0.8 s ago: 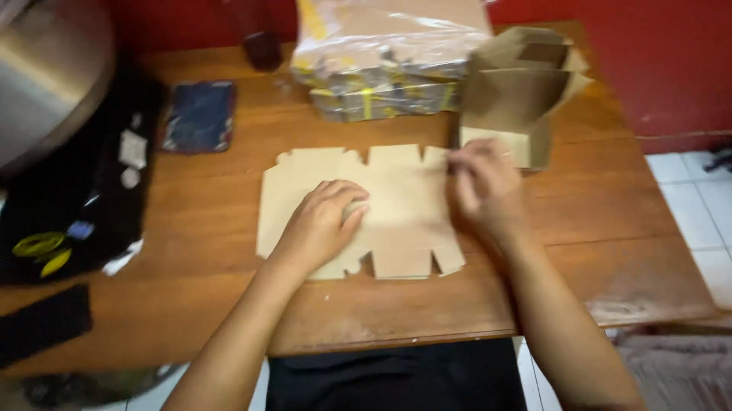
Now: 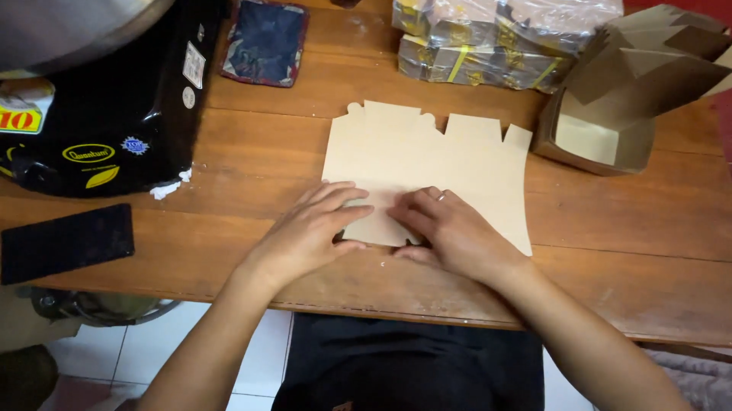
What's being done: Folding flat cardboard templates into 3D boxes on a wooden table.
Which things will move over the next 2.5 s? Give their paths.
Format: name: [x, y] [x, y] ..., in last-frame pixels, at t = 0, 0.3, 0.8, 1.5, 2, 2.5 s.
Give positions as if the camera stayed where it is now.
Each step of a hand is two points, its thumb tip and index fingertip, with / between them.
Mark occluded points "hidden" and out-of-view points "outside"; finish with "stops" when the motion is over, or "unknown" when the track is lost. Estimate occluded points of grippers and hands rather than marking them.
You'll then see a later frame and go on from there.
left hand: [359, 252]/[370, 214] [356, 232]/[363, 220] [358, 206]/[355, 205] [377, 229]/[371, 202] [377, 202]/[362, 206] [384, 162]/[366, 130]
right hand: [392, 253]/[394, 216] [391, 246]/[392, 215] [381, 227]/[382, 210] [383, 202]/[399, 156] [397, 210]/[399, 158] [398, 153]/[410, 109]

